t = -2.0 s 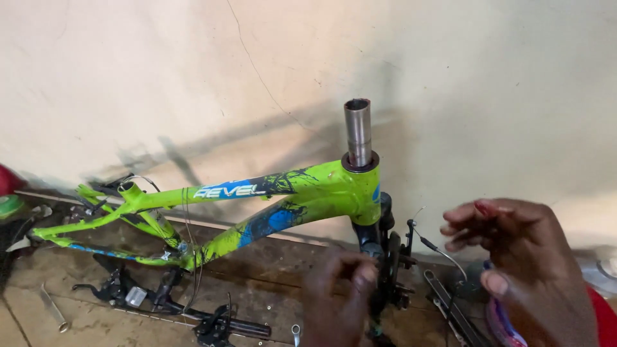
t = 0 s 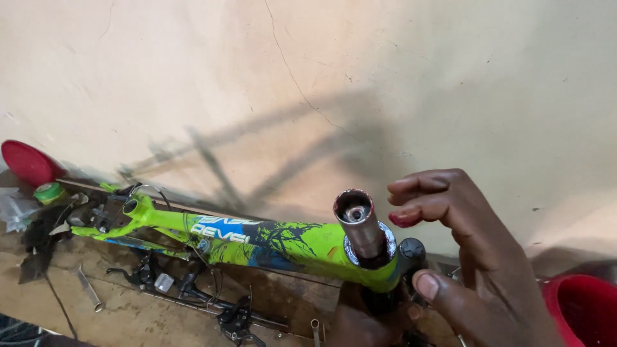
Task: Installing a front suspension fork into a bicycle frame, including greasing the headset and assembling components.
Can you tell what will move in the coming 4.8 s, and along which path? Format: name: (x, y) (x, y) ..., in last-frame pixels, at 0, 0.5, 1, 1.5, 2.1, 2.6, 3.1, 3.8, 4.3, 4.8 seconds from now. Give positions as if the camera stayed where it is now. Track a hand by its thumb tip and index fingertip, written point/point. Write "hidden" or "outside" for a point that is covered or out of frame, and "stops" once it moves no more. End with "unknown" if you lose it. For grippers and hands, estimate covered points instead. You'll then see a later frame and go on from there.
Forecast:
green bicycle frame: hidden hidden hidden (251, 240) (259, 249) (251, 240) (250, 224) (260, 216) (260, 215) (274, 221)
black suspension fork: hidden hidden hidden (401, 296) (410, 314) (393, 291) (385, 259) (386, 241) (387, 242) (402, 241)
right hand: (417, 271)/(393, 226) (413, 284)/(384, 244) (458, 310)/(440, 240) (371, 328)/(383, 224) outside/(488, 292) outside/(418, 267) (383, 269)/(407, 187) (350, 249)/(368, 177) (370, 259)/(392, 215) (345, 238)/(386, 169)

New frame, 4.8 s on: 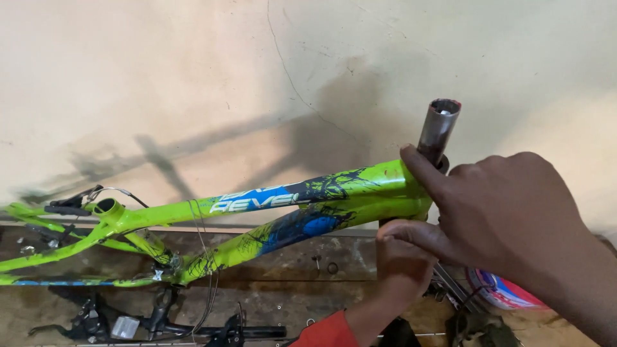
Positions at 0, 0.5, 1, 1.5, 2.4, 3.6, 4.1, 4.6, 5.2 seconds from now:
green bicycle frame: (260, 224) (257, 222) (258, 223) (257, 226) (258, 222) (248, 225) (252, 217) (257, 212) (266, 212)
left hand: (408, 232)/(401, 237) (441, 226)/(426, 229) (440, 228)/(420, 215) (439, 230)/(421, 227) (436, 233)/(425, 218) (428, 229)/(414, 214) (425, 220)/(412, 214) (424, 211)/(410, 205) (435, 205)/(415, 194)
right hand: (390, 231)/(419, 156) (445, 245)/(421, 162) (560, 141)/(446, 127) (506, 151)/(419, 154) outside/(443, 136) (429, 225)/(399, 131) (438, 207)/(407, 125) (425, 192)/(398, 114) (509, 224)/(473, 138)

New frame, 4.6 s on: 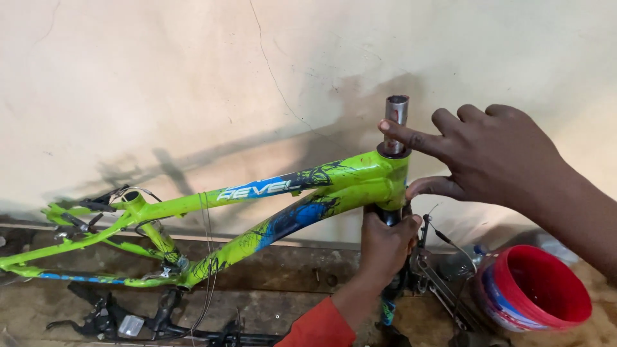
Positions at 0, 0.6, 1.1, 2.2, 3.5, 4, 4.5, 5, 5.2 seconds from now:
green bicycle frame: (258, 214) (265, 213) (282, 205) (306, 194) (284, 204) (288, 202) (280, 199) (295, 214) (297, 219)
black suspension fork: (393, 222) (403, 230) (410, 229) (404, 220) (406, 226) (409, 227) (409, 220) (411, 219) (413, 241)
left hand: (417, 217)/(404, 211) (427, 211)/(409, 200) (430, 222)/(389, 204) (410, 219)/(382, 211) (422, 230)/(393, 225) (426, 230)/(397, 226) (429, 227)/(400, 225) (442, 239)/(406, 230) (440, 238)/(404, 237)
right hand: (413, 196)/(386, 122) (490, 226)/(459, 145) (536, 291)/(523, 217) (533, 304)/(534, 277) (520, 301)/(529, 291) (527, 278)/(519, 277) (551, 231)/(523, 234) (403, 131)/(433, 72) (368, 192)/(377, 133)

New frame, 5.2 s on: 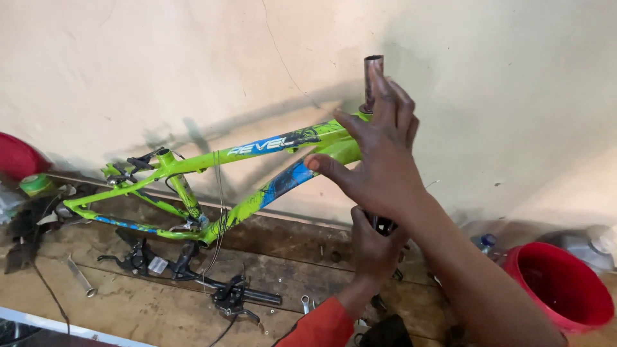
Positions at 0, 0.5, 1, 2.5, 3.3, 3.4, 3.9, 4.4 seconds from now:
green bicycle frame: (255, 178) (255, 181) (254, 175) (242, 191) (249, 183) stops
black suspension fork: (384, 222) (381, 206) (379, 215) (381, 244) (386, 231) (383, 232) (383, 229) (381, 225)
black rag: (388, 334) (388, 334) (388, 334) (405, 305) (408, 310) (407, 309) (408, 309) (373, 290)
left hand: (407, 220)/(377, 218) (404, 227)/(373, 219) (392, 245)/(373, 231) (403, 278)/(389, 247) (406, 276)/(400, 265) (402, 276)/(396, 264) (393, 280)/(380, 242) (365, 293)/(368, 262)
right hand: (312, 157)/(338, 113) (344, 161)/(371, 99) (449, 275)/(448, 247) (421, 295)/(414, 285) (415, 305)/(419, 303) (418, 302)/(418, 293) (431, 308)/(423, 305) (386, 323)/(383, 289)

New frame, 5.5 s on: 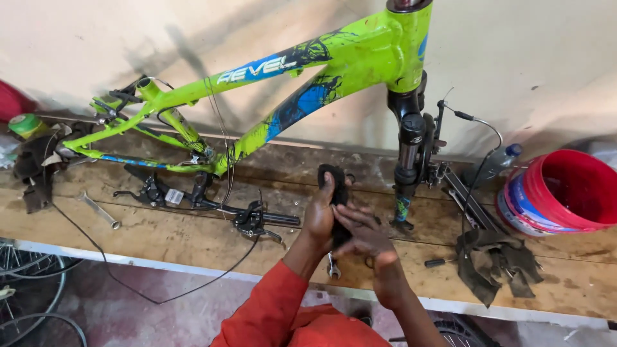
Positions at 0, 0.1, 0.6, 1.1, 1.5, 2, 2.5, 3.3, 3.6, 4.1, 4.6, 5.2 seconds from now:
black rag: (337, 204) (345, 215) (336, 219) (318, 201) (318, 213) (318, 213) (318, 213) (318, 213) (324, 204) (334, 200) (376, 246) (401, 282)
small headset ring: (359, 248) (359, 248) (359, 248) (359, 248) (360, 243) (360, 237) (368, 233) (374, 218) (317, 219) (315, 198) (373, 211) (414, 239)
left hand: (326, 176)/(351, 184) (326, 177)/(352, 182) (314, 174)/(334, 200) (329, 204)/(319, 192) (361, 259)/(360, 251) (356, 236)/(357, 236) (359, 232)/(362, 231) (367, 229)/(368, 224) (316, 226)/(318, 224) (310, 205)/(313, 204) (365, 217)/(366, 214) (402, 248)/(407, 247)
right hand: (373, 269)/(326, 238) (387, 259)/(330, 246) (449, 231)/(396, 204) (403, 246)/(399, 248) (368, 266)/(372, 256) (379, 257)/(380, 251) (393, 244)/(391, 236) (396, 224)/(389, 218) (339, 218)/(341, 214) (338, 203)/(345, 207) (396, 224)/(394, 221) (417, 248)/(417, 250)

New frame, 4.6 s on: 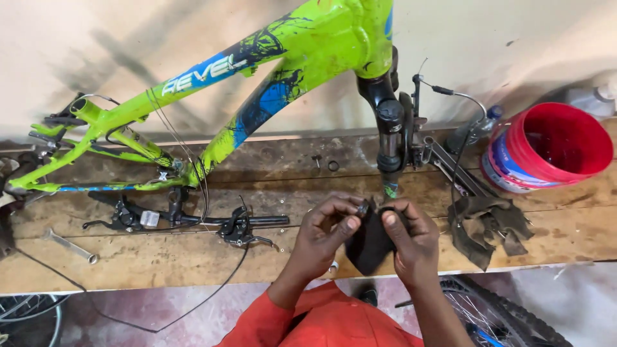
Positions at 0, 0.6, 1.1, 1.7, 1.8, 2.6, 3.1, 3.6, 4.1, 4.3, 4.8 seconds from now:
black rag: (371, 239) (402, 276) (410, 291) (402, 284) (401, 283) (404, 278) (400, 269) (398, 263) (401, 275) (399, 268) (398, 274)
small headset ring: (362, 209) (420, 252) (431, 263) (428, 265) (423, 260) (433, 258) (428, 244) (431, 239) (430, 245) (430, 247) (427, 255)
left hand: (355, 216)/(356, 211) (399, 249)/(404, 246) (398, 255)/(414, 254) (410, 260)/(402, 234) (408, 256)/(403, 229) (415, 249)/(417, 230) (414, 243)/(418, 216) (416, 245)/(415, 205) (409, 244)/(426, 246) (414, 248)/(417, 212) (413, 246)/(420, 230)
right hand: (388, 214)/(385, 210) (414, 241)/(414, 242) (422, 249)/(421, 254) (414, 252)/(415, 256) (415, 252)/(409, 249) (417, 243)/(412, 245) (415, 235)/(414, 235) (417, 229)/(416, 234) (415, 237)/(417, 242) (416, 234)/(417, 238) (415, 231)/(417, 241)

